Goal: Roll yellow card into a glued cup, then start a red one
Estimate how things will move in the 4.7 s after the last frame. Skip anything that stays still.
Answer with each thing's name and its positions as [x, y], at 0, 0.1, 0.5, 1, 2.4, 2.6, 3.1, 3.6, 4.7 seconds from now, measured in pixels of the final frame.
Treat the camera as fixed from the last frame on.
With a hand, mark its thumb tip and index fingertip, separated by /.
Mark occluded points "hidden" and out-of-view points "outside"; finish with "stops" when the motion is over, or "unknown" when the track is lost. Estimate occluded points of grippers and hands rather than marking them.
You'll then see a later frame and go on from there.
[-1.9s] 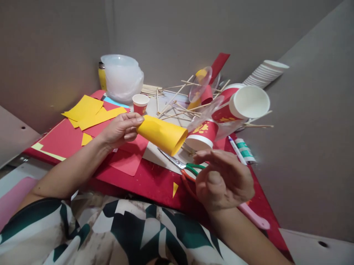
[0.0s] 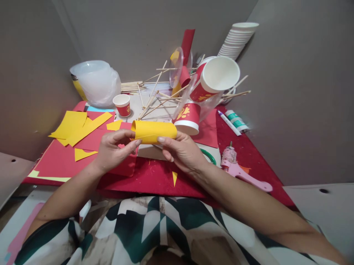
yellow card tube: [154, 132] [155, 132] [154, 132] [155, 132] [136, 128] [139, 128] [136, 124] [136, 123] [140, 127]
left hand: [140, 142]/[137, 142] [140, 143]/[137, 140] [140, 139]/[135, 143] [142, 141]/[135, 143] [115, 121]/[116, 123] [119, 123]/[119, 124] [118, 120]/[117, 124] [118, 120]/[117, 125] [123, 122]/[122, 129]
right hand: [157, 139]/[157, 137] [157, 138]/[157, 138] [157, 139]/[156, 138] [156, 139]/[156, 139] [163, 162]/[153, 159] [162, 161]/[153, 159] [158, 163]/[148, 164] [155, 163]/[145, 163] [151, 166]/[143, 167]

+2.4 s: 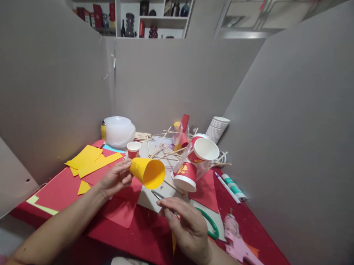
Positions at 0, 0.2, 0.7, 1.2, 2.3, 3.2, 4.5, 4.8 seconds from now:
yellow card tube: [147, 172] [149, 173] [148, 169] [147, 168] [149, 172] [148, 170] [154, 180] [153, 180]
left hand: [133, 163]/[131, 164] [135, 165]/[133, 165] [135, 163]/[131, 165] [135, 163]/[131, 165] [137, 165]/[134, 170] [139, 164]/[133, 168] [151, 191]/[143, 196] [151, 194]/[147, 195]
right hand: [166, 211]/[160, 205] [165, 210]/[159, 205] [162, 211]/[154, 209] [159, 210]/[151, 208] [154, 214]/[147, 213] [159, 210]/[152, 208] [158, 193]/[156, 192] [159, 192]/[158, 193]

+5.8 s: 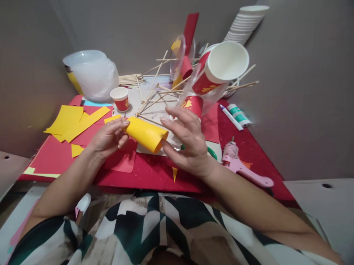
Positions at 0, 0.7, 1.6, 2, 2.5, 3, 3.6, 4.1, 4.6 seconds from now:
yellow card tube: [147, 135] [150, 146] [155, 153] [165, 149] [160, 150] [142, 129] [129, 114] [131, 108] [143, 121]
left hand: [132, 124]/[128, 124] [142, 134]/[133, 138] [139, 129]/[137, 141] [144, 145]/[146, 125] [143, 142]/[143, 140] [141, 133]/[139, 127] [132, 129]/[133, 126] [130, 127]/[128, 130] [135, 133]/[132, 136]
right hand: [164, 140]/[158, 123] [155, 142]/[145, 139] [154, 152]/[147, 141] [162, 141]/[160, 132] [156, 145]/[156, 138] [184, 127]/[160, 126] [176, 127]/[162, 126] [167, 133]/[164, 122] [159, 142]/[157, 124]

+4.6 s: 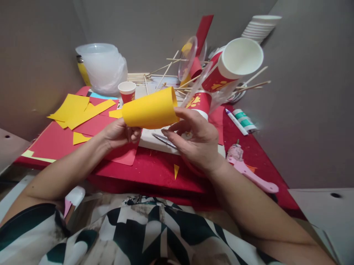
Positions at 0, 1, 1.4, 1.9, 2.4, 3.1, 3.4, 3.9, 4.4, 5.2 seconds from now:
yellow card tube: [150, 109] [171, 107] [167, 112] [163, 113] [163, 113] [165, 112] [165, 110] [161, 109] [161, 110] [153, 122]
left hand: [140, 122]/[137, 125] [133, 107]/[134, 116] [151, 133]/[155, 127] [152, 130]/[150, 131] [152, 128]/[148, 135] [153, 130]/[150, 128] [152, 129]/[150, 125] [144, 115]/[145, 115] [148, 122]/[147, 119] [139, 116]/[131, 120]
right hand: [165, 132]/[166, 110] [170, 122]/[175, 116] [167, 125]/[170, 122] [165, 132]/[169, 121] [165, 126]/[166, 124] [167, 124]/[169, 123] [168, 123]/[168, 123] [166, 124]/[165, 120] [170, 120]/[165, 117] [207, 110]/[191, 129]

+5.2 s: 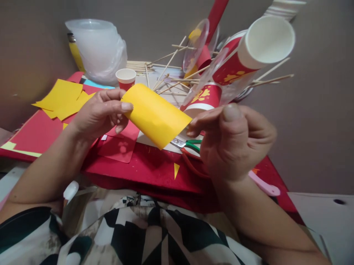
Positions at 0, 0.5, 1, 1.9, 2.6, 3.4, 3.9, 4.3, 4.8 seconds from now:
yellow card tube: [155, 116] [154, 155] [151, 160] [157, 161] [153, 109] [160, 98] [167, 102] [167, 106] [167, 106]
left hand: [139, 108]/[129, 113] [142, 140]/[139, 128] [148, 155]/[147, 141] [151, 141]/[146, 130] [136, 97]/[129, 98] [139, 102]/[132, 101] [147, 113]/[140, 117] [152, 117]/[137, 124] [150, 117]/[142, 122]
right hand: [227, 103]/[202, 126] [165, 132]/[160, 118] [152, 137]/[150, 144] [157, 136]/[163, 147] [192, 110]/[189, 98] [169, 115]/[170, 100] [171, 114]/[172, 106] [168, 116]/[172, 109] [171, 115]/[170, 109]

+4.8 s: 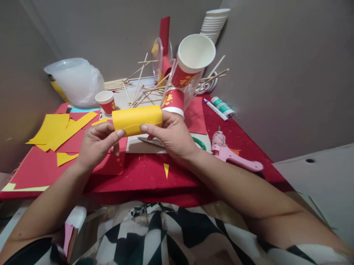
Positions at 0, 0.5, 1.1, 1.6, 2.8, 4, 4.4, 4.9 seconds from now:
yellow card tube: [137, 120] [137, 121] [126, 115] [126, 112] [108, 100] [130, 114] [125, 129] [128, 164]
left hand: [126, 132]/[122, 137] [129, 135]/[132, 134] [118, 128]/[121, 126] [118, 128]/[122, 122] [90, 116]/[94, 120] [111, 125]/[113, 130] [81, 107]/[95, 117] [130, 145]/[129, 147]
right hand: [138, 128]/[141, 121] [138, 129]/[141, 120] [148, 122]/[147, 109] [150, 122]/[148, 113] [152, 124]/[153, 107] [143, 122]/[150, 120] [137, 135]/[143, 128] [132, 149]/[132, 135]

